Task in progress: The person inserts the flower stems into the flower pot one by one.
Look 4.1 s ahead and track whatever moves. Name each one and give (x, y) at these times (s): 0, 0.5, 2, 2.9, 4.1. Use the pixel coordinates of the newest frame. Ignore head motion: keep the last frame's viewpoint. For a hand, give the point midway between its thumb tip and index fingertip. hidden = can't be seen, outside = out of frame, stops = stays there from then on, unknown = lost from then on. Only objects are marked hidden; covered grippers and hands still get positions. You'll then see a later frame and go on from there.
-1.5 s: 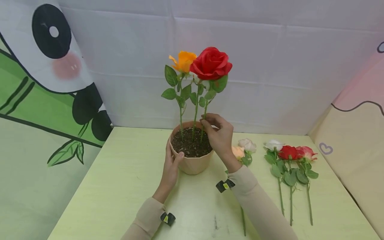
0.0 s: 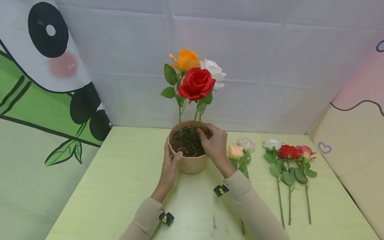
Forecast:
peach rose: (236, 164) (236, 164) (236, 164) (236, 164) (236, 173)
right hand: (192, 127) (193, 128) (221, 137) (231, 176) (233, 186)

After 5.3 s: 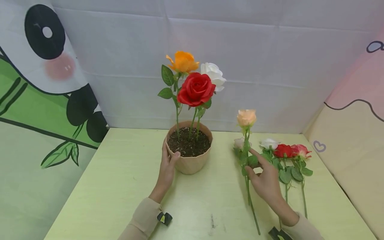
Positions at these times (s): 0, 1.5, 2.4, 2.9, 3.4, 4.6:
peach rose: (245, 148) (187, 98) (173, 99) (173, 103) (170, 107) (169, 113)
right hand: (241, 157) (179, 121) (166, 120) (169, 124) (168, 127) (168, 135)

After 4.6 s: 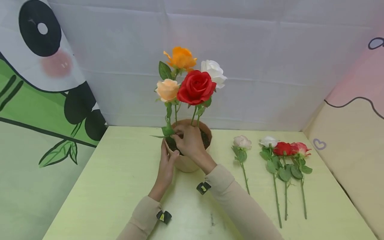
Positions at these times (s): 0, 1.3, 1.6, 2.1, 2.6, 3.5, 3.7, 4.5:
right hand: (167, 134) (167, 134) (174, 138) (208, 145) (240, 151) (245, 186) (243, 193) (244, 197)

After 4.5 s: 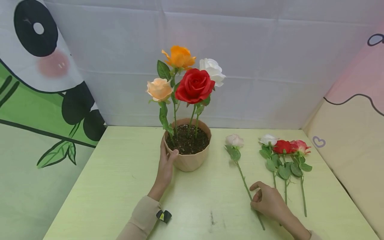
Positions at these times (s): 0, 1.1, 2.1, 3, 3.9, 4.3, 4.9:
pale pink rose: (237, 162) (248, 136) (226, 85) (180, 82) (171, 93) stops
right hand: (244, 196) (244, 181) (202, 149) (173, 135) (173, 143) (174, 145) (174, 146)

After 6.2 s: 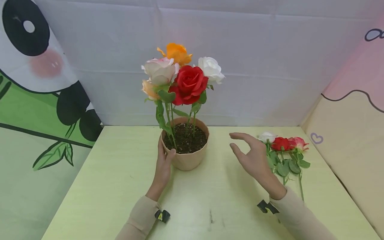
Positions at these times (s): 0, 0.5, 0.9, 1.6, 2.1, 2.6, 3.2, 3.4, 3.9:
white rose: (271, 156) (271, 156) (271, 156) (271, 156) (271, 161) (275, 151) (275, 120) (274, 109) (250, 83)
right hand: (225, 139) (254, 153) (264, 167) (267, 182) (267, 182) (267, 176) (257, 158) (251, 152) (222, 135)

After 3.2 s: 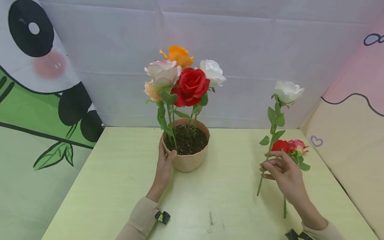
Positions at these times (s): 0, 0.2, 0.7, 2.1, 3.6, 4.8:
white rose: (276, 122) (275, 112) (253, 86) (192, 94) (191, 103) (191, 105)
right hand: (258, 160) (251, 154) (223, 137) (182, 132) (184, 139) (191, 139)

